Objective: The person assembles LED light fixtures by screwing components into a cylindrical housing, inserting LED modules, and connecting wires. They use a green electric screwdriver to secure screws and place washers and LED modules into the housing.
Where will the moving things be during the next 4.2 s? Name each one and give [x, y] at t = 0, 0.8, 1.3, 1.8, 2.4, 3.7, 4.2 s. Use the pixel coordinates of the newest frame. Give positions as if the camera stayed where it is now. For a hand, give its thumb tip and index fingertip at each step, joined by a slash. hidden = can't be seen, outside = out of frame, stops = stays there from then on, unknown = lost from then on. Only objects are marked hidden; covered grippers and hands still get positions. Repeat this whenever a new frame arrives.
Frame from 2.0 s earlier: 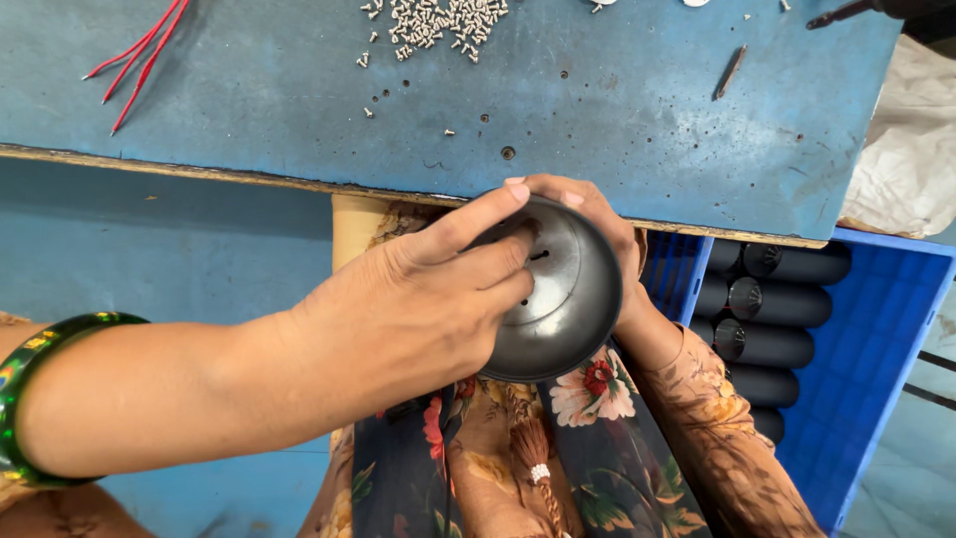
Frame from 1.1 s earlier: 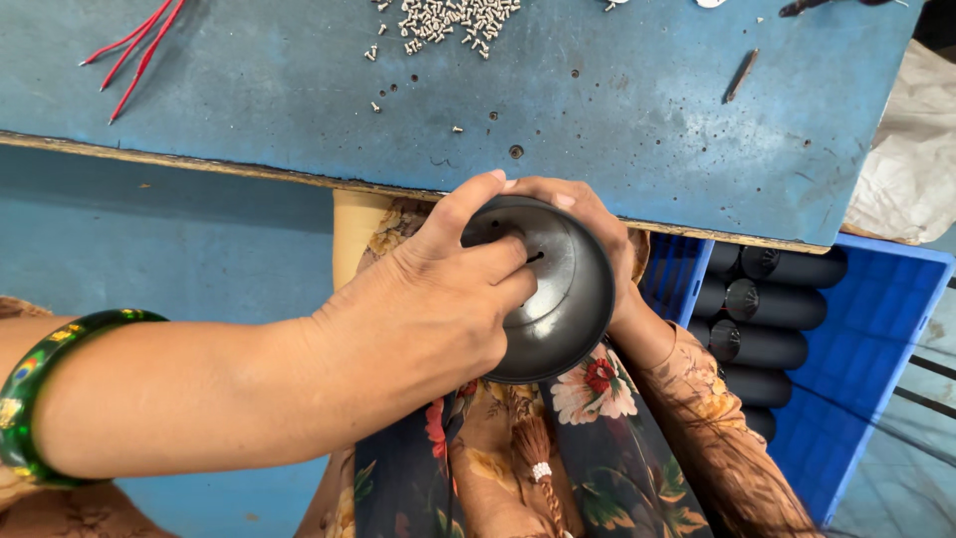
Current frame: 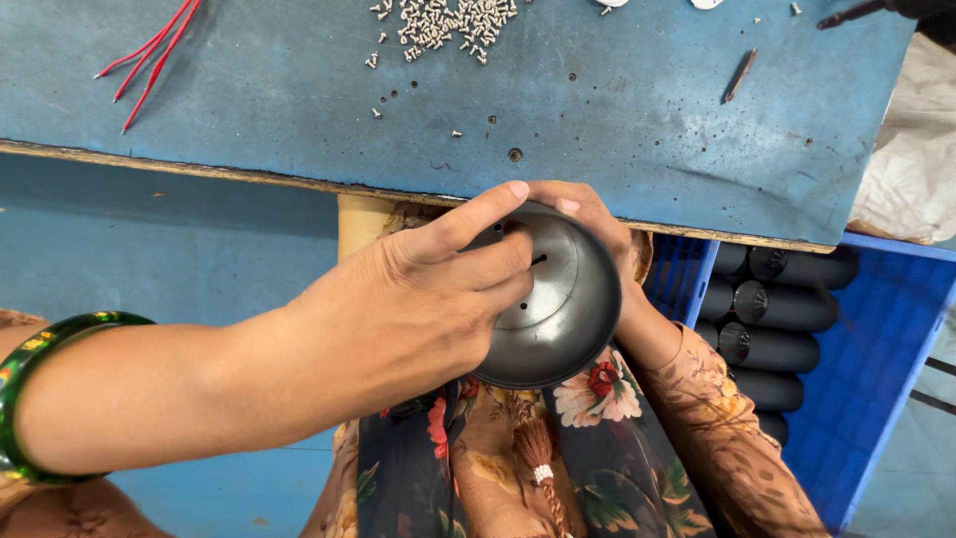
black cylindrical lamp housing: [536, 293] [537, 287] [549, 269] [611, 192] [593, 155] [589, 166] [587, 169]
left hand: [440, 318]/[441, 287] [442, 314]/[442, 302] [430, 316]/[425, 302] [445, 160]/[387, 141] outside outside [549, 183]/[574, 164]
right hand: [571, 209]/[528, 196] [557, 211]/[533, 190] [554, 210]/[546, 182] [570, 201]/[590, 146] [569, 234]/[649, 147] [621, 228]/[677, 162] [616, 212]/[670, 154]

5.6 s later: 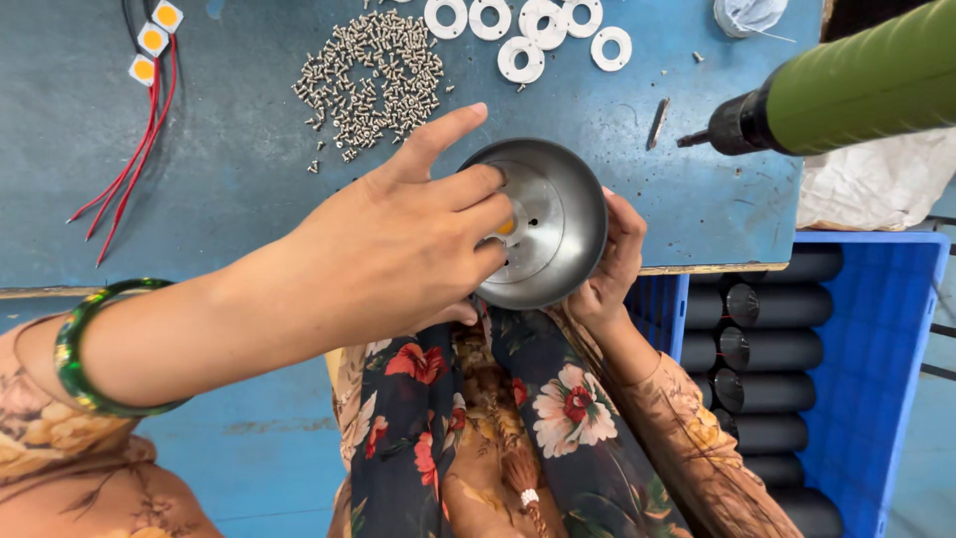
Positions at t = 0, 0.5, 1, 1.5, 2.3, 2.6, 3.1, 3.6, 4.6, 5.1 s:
left hand: [455, 313]/[468, 255] [458, 308]/[464, 254] [470, 254]/[461, 255] [453, 254]/[447, 252] [467, 258]/[460, 255] [472, 285]/[464, 259] [477, 292]/[481, 248] [481, 320]/[500, 251] [523, 237]/[530, 230] [542, 245]/[544, 233]
right hand: [566, 260]/[610, 193] [564, 252]/[607, 195] [565, 247]/[609, 193] [567, 251]/[610, 197] [576, 249]/[609, 196] stops

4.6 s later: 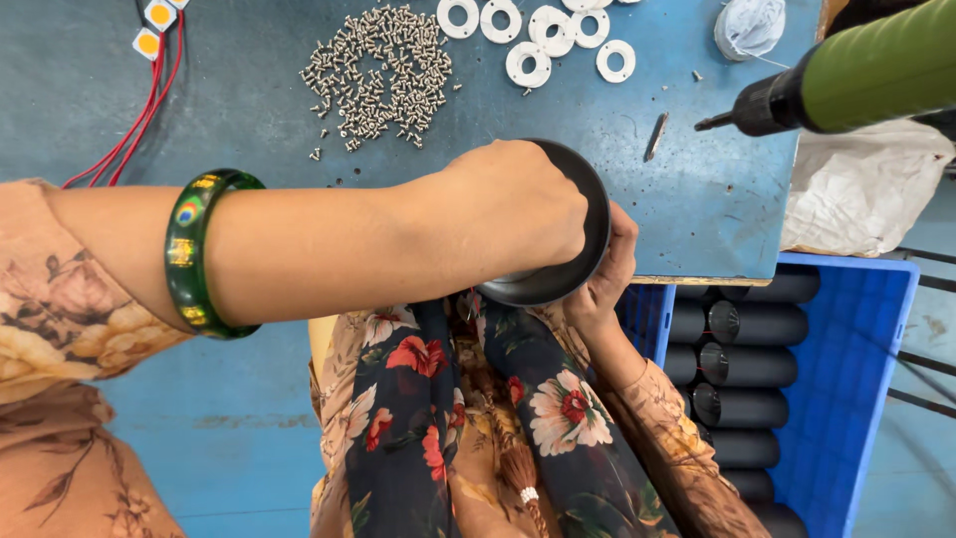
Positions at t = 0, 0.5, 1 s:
left hand: [516, 239]/[523, 232] [534, 248]/[536, 236] [535, 242]/[545, 233]

